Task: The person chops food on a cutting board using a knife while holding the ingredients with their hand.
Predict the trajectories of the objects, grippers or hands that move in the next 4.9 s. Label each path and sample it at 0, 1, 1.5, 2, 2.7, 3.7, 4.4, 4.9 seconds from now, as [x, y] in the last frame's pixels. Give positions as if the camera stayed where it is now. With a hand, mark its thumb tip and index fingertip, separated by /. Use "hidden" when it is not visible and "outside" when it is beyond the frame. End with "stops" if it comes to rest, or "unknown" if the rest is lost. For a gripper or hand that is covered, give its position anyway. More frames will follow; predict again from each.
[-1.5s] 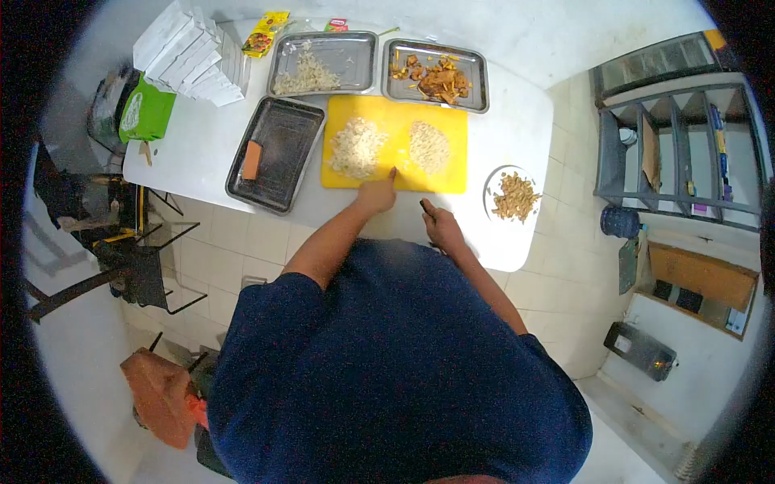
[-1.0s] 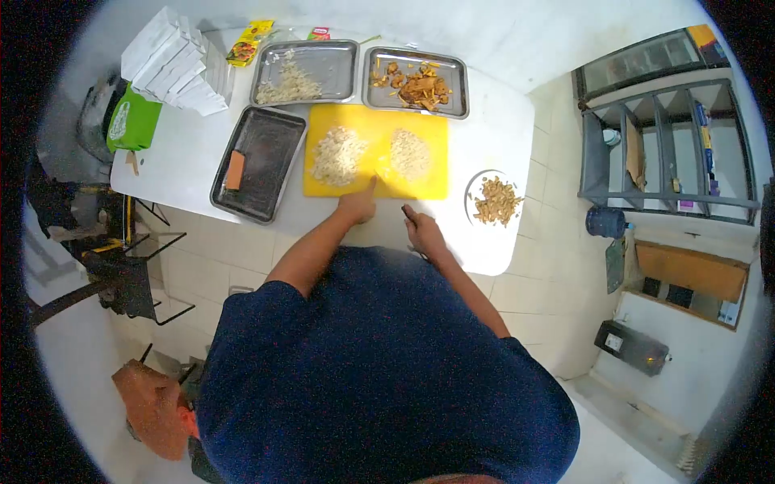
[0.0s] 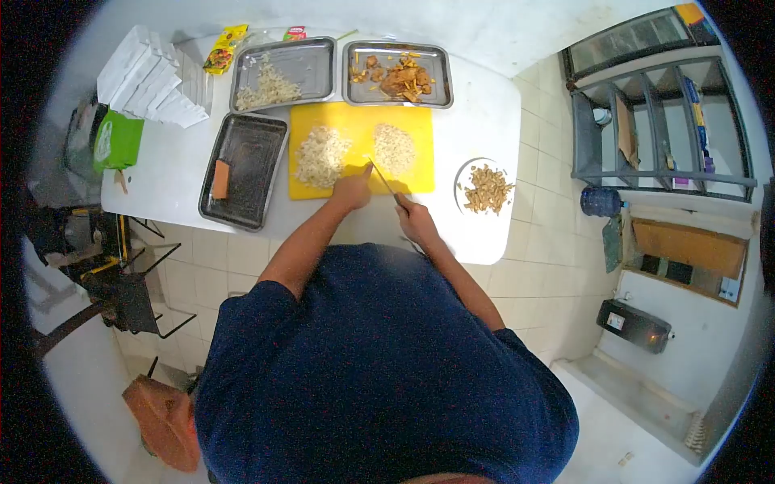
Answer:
left hand: [366, 191]/[369, 163] [351, 171]/[349, 168] [341, 151]/[347, 146] [350, 143]/[352, 141] [363, 181]/[361, 167] [358, 199]/[367, 173] stops

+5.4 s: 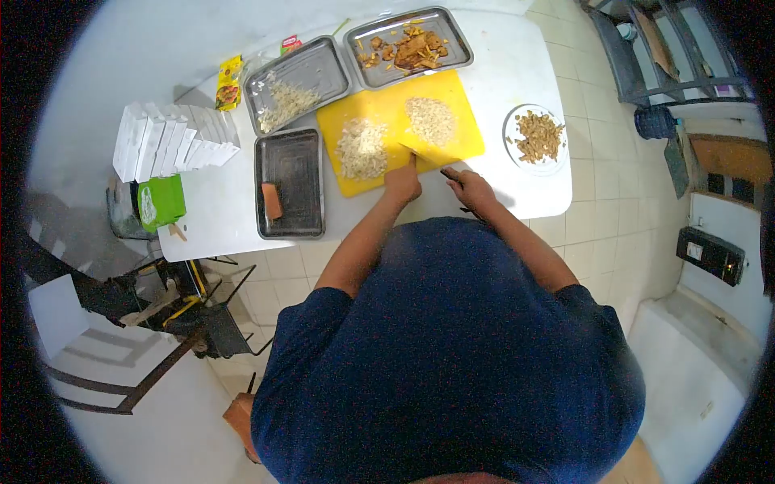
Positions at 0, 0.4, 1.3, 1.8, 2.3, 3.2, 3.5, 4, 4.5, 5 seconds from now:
black-handled kitchen knife: [435, 166] [439, 168] [438, 167] [436, 164] [435, 163] [428, 159] [430, 168] [440, 161] [445, 151] [450, 152]
left hand: [413, 184]/[410, 152] [413, 186]/[409, 152] [413, 188]/[409, 153] [409, 193]/[409, 156] [407, 176]/[403, 158] [365, 138]/[361, 136] [364, 134]/[362, 131] [378, 143]/[383, 141] [403, 157]/[403, 149] [406, 165]/[408, 152]
right hand: [451, 183]/[447, 170] [451, 185]/[449, 173] [452, 183]/[450, 174] [450, 179]/[447, 168] [449, 179]/[449, 169] [445, 176]/[450, 172] [445, 182]/[450, 178] [453, 177]/[457, 174] [456, 169]/[462, 165] [461, 169]/[465, 165]

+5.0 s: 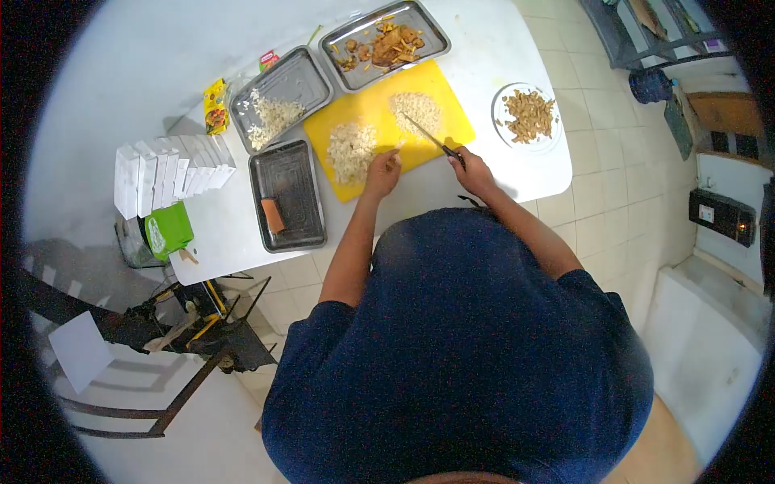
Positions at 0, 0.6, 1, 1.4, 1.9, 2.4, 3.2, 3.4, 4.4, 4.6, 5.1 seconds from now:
black-handled kitchen knife: [438, 144] [431, 155] [422, 150] [426, 157] [427, 157] [429, 156] [429, 158] [429, 158] [430, 161] [422, 156] [419, 159]
right hand: [451, 160]/[456, 154] [447, 168]/[446, 157] [437, 162]/[439, 153] [441, 169]/[441, 160] [442, 169]/[442, 160] [442, 169]/[444, 158] [444, 168]/[438, 160] [447, 170]/[435, 158] [447, 172]/[435, 160] [436, 167]/[426, 155] [437, 171]/[423, 159]

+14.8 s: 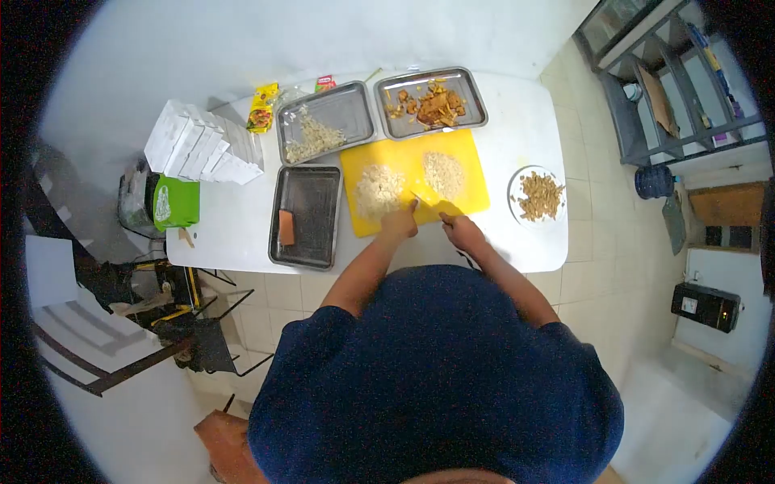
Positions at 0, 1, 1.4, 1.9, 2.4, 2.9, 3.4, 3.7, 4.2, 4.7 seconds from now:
black-handled kitchen knife: [437, 213] [436, 214] [443, 205] [437, 197] [439, 202] [447, 209] [450, 209] [450, 210] [447, 208] [448, 203]
left hand: [407, 228]/[413, 203] [420, 226]/[412, 200] [423, 223]/[412, 200] [419, 224]/[412, 200] stops
right hand: [445, 228]/[442, 217] [440, 227]/[440, 218] [450, 220]/[448, 208] [443, 211]/[439, 202] [444, 212]/[445, 211] [454, 219]/[454, 218] [457, 219]/[456, 213] [455, 210]/[455, 216] [455, 219]/[454, 210] [458, 214]/[455, 205]

